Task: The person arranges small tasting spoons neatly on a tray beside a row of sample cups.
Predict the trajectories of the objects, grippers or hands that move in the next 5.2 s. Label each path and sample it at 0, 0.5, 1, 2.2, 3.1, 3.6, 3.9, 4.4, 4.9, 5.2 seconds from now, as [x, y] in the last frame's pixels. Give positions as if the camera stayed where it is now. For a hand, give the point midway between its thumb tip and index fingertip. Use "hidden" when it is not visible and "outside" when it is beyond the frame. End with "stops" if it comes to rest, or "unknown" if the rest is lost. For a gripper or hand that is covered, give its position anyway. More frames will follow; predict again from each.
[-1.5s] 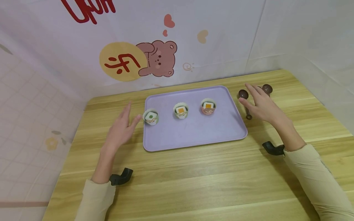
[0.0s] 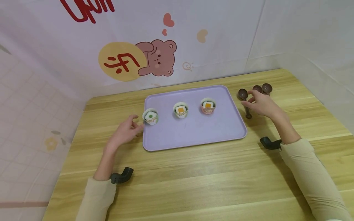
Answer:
brown plastic spoon: [245, 102] [245, 102] [244, 102] [245, 99] [244, 93] [242, 90] [240, 89] [236, 88] [232, 87] [229, 87]
right hand: [247, 96] [247, 100] [248, 106] [248, 105] [246, 98] [244, 96] [243, 96] [239, 96] [235, 95] [232, 94]

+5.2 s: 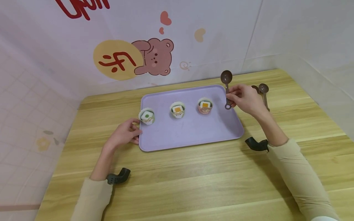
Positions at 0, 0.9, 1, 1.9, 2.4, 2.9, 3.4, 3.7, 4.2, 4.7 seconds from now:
brown plastic spoon: [227, 87] [216, 88] [215, 88] [202, 86] [195, 87] [188, 86] [182, 88] [178, 89] [172, 92] [169, 93]
right hand: [229, 94] [218, 95] [217, 96] [204, 94] [197, 95] [191, 95] [184, 96] [180, 97] [174, 99] [170, 101]

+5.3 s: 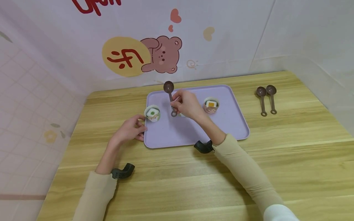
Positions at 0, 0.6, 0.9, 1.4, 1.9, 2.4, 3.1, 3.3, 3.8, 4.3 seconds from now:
brown plastic spoon: [170, 96] [168, 100] [167, 102] [166, 105] [164, 109] stops
right hand: [172, 103] [169, 106] [167, 108] [166, 111] [165, 115] [165, 118] [165, 117] [165, 117] [165, 114] [165, 112]

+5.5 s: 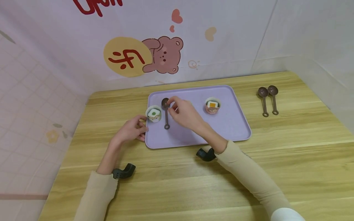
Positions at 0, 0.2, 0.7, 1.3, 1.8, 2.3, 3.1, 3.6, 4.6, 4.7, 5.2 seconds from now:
right hand: [169, 106] [171, 106] [176, 103] [184, 102] [192, 99] [197, 99] [207, 99] [214, 95] [229, 85] [231, 84] [239, 81]

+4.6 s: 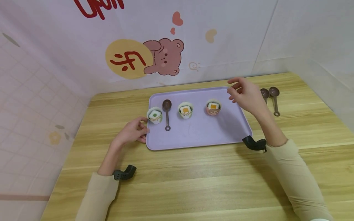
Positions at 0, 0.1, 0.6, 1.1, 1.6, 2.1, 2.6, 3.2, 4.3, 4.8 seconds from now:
right hand: [229, 86] [231, 85] [240, 82] [247, 80] [253, 79] [260, 79] [264, 82] [268, 87] [272, 97] [270, 100]

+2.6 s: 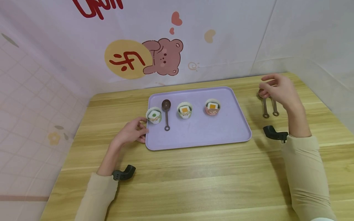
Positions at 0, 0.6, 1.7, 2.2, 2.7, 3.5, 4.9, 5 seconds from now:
brown plastic spoon: [264, 102] [264, 102] [264, 102] [264, 102] [264, 102] [263, 101] [265, 92] [265, 90]
right hand: [263, 81] [267, 87] [271, 97] [269, 100] [268, 103] [267, 104] [268, 94] [268, 94]

